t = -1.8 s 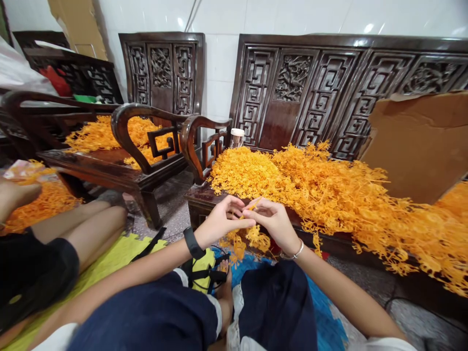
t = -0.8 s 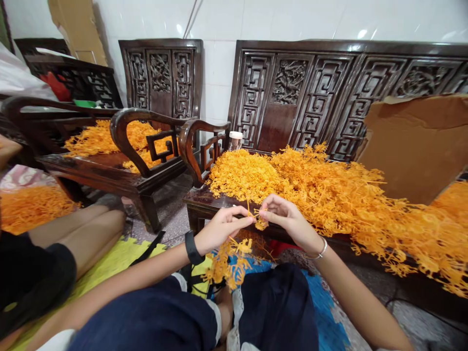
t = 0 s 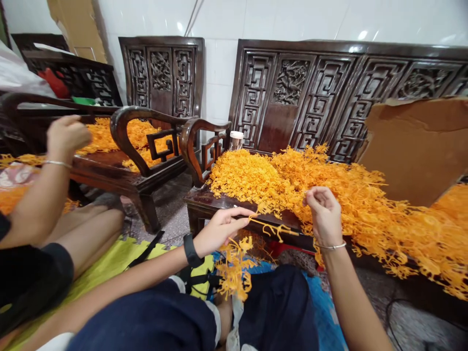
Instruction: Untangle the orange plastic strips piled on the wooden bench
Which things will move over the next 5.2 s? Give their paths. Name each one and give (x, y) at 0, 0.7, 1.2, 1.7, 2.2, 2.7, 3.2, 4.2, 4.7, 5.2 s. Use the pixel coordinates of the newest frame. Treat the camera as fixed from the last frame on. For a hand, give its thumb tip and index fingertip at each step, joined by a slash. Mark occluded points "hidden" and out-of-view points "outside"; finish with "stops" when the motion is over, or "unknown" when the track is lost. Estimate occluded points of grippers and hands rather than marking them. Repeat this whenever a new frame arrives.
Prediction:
tangled orange plastic sprig: (236, 258) (235, 254) (240, 244) (241, 246) (256, 260) (268, 274) (232, 226) (220, 234) (229, 243) (234, 242)
small orange plastic piece: hidden hidden hidden hidden (271, 257) (289, 272) (305, 306) hidden hidden hidden
left hand: (253, 220)/(258, 218) (242, 204)/(242, 208) (251, 215)/(243, 210) (252, 213)/(251, 218) (272, 228)/(272, 236) (292, 241)/(294, 251) (231, 183)/(233, 187) (228, 196)/(230, 205) (251, 223)/(242, 231) (254, 215)/(247, 227)
right hand: (301, 195)/(304, 194) (256, 182)/(249, 176) (254, 222)/(255, 219) (254, 228)/(260, 239) (274, 259)/(272, 263) (290, 276)/(287, 279) (310, 304)/(308, 308) (239, 221)/(234, 201) (253, 225)/(255, 221) (260, 210)/(265, 210)

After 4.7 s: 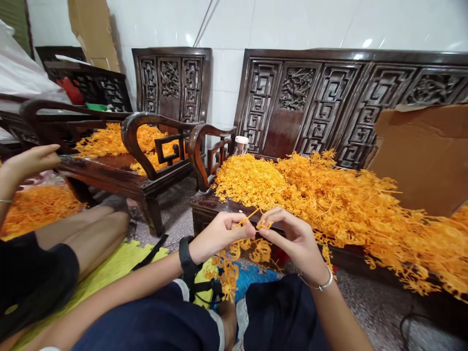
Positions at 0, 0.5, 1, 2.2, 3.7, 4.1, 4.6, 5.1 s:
tangled orange plastic sprig: (238, 252) (243, 250) (239, 242) (227, 235) (238, 243) (247, 255) (256, 260) (259, 259)
left hand: (261, 231)/(251, 239) (264, 223)/(256, 235) (258, 211)/(248, 224) (231, 202)/(225, 213) (251, 226)/(251, 226) (256, 237)/(249, 239) (267, 229)/(257, 235) (269, 233)/(257, 240)
right hand: (262, 233)/(264, 229) (269, 218)/(274, 218) (265, 202)/(268, 205) (269, 179)/(280, 166) (253, 221)/(250, 210) (255, 224)/(254, 221) (275, 213)/(279, 216) (281, 217)/(286, 219)

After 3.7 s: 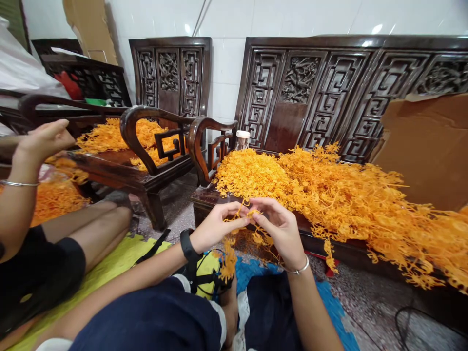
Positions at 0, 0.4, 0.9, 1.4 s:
tangled orange plastic sprig: (238, 237) (247, 249) (257, 253) (260, 252)
left hand: (252, 220)/(252, 219) (257, 230)/(249, 233) (268, 222)/(258, 228) (271, 226)/(258, 233)
right hand: (254, 215)/(251, 204) (256, 218)/(255, 214) (276, 207)/(281, 210) (282, 210)/(288, 213)

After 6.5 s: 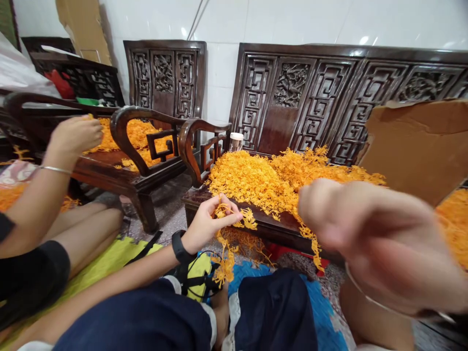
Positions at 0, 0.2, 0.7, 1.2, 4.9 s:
tangled orange plastic sprig: (230, 239) (230, 237) (231, 245) (226, 249) (217, 254)
left hand: (242, 217)/(230, 215) (242, 214)/(228, 212) (246, 222)/(239, 215) (249, 224)/(246, 235) (234, 219)/(234, 225)
right hand: (307, 224)/(290, 223) (256, 216)/(255, 209) (250, 223)/(243, 211) (260, 222)/(252, 215) unknown

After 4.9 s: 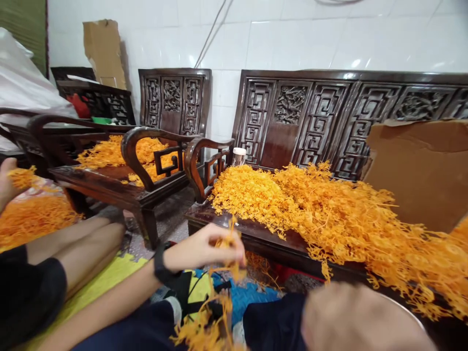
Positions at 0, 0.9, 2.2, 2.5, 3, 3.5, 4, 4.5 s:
tangled orange plastic sprig: (223, 283) (222, 253) (226, 279) (222, 264) (242, 270) (231, 268) (249, 275) (220, 241)
left hand: (241, 243)/(239, 249) (238, 227)/(236, 229) (243, 241)/(240, 248) (239, 225)/(243, 230) (245, 225)/(247, 226) (254, 243)/(246, 245) (266, 266)/(262, 276) (238, 220)/(234, 221)

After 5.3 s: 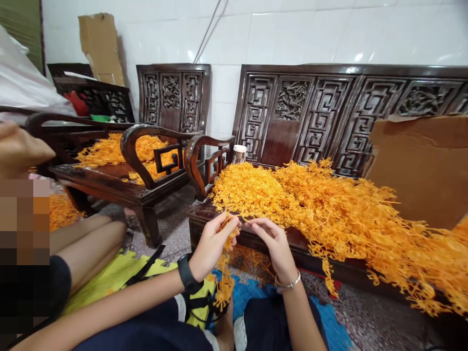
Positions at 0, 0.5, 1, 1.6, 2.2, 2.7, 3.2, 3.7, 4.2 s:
tangled orange plastic sprig: (227, 258) (234, 260) (227, 264) (230, 269) (219, 276) (211, 261) (221, 265) (244, 275) (225, 278)
left hand: (241, 219)/(241, 225) (243, 227)/(243, 219) (239, 226)/(236, 233) (237, 223)/(232, 230) (230, 216)/(225, 222) (227, 215)/(226, 224) (239, 229)/(234, 220) (246, 237)/(242, 236) (244, 239)/(241, 241)
right hand: (255, 225)/(249, 225) (242, 236)/(244, 228) (243, 242)/(247, 235) (240, 259)/(241, 277) (282, 188)/(294, 183) (246, 237)/(245, 236) (230, 239)/(229, 240) (251, 237)/(249, 242) (239, 266)/(235, 274)

